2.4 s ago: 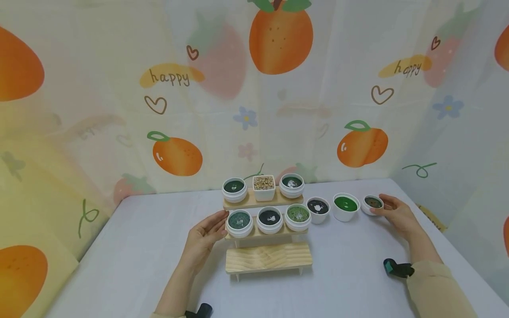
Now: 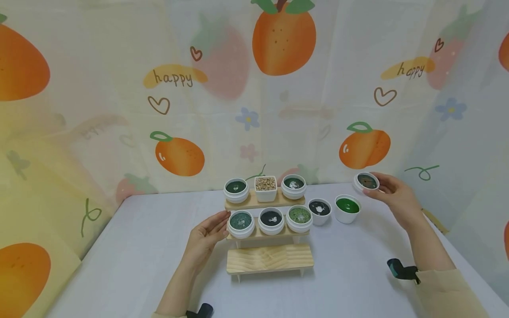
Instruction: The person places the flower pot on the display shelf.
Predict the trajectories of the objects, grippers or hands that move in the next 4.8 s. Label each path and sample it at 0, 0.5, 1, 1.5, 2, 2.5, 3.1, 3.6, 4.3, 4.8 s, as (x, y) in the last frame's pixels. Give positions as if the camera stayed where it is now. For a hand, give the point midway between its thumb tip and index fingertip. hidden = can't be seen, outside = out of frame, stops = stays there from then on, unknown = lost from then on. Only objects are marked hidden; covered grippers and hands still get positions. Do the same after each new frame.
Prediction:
round white pot with teal top and brown center: (366, 183) (351, 182) (325, 196) (282, 225) (252, 253) (243, 258) stops
right hand: (362, 181) (346, 181) (321, 195) (280, 222) (248, 249) (238, 254) (238, 255) (237, 255) (241, 255) (251, 261)

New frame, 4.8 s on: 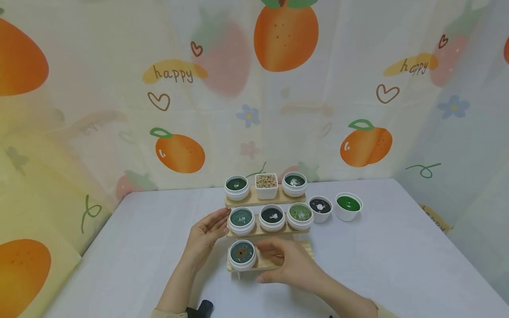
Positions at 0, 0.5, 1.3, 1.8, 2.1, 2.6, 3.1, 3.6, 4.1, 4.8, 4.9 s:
white pot with bright green top: (348, 206) (348, 206) (348, 206) (348, 206) (348, 206) (348, 206) (348, 206) (348, 205) (348, 199) (348, 184) (346, 184)
right hand: (251, 259) (274, 248) (349, 177) (352, 185) (348, 194) (346, 199) (344, 202) (343, 201) (344, 196) (343, 181) (341, 182)

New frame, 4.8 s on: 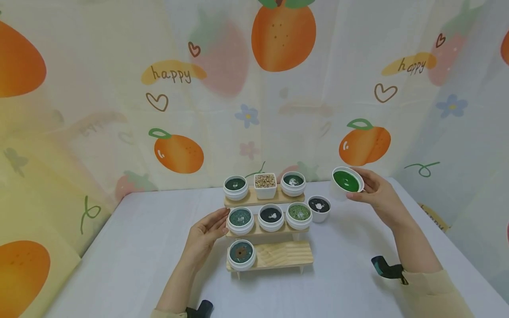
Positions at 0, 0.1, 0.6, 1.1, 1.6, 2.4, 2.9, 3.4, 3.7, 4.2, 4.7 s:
white pot with bright green top: (346, 184) (344, 184) (320, 201) (298, 228) (282, 247) (275, 255) stops
right hand: (342, 181) (339, 181) (318, 199) (296, 224) (279, 241) (270, 250) (271, 250) (272, 249) (273, 249) (276, 249) (295, 253)

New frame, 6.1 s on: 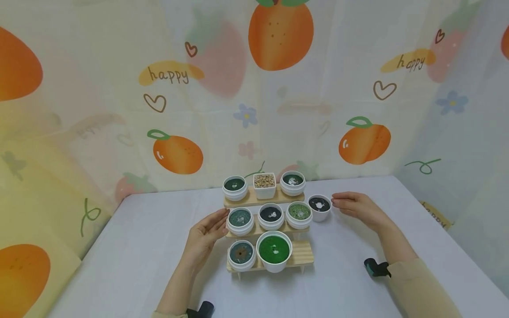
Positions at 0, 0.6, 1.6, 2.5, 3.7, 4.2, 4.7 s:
tapered white pot with black top: (319, 208) (319, 208) (319, 208) (321, 209) (326, 235) (318, 243) (313, 245)
right hand: (328, 199) (321, 198) (321, 199) (323, 199) (327, 222) (319, 230) (315, 231)

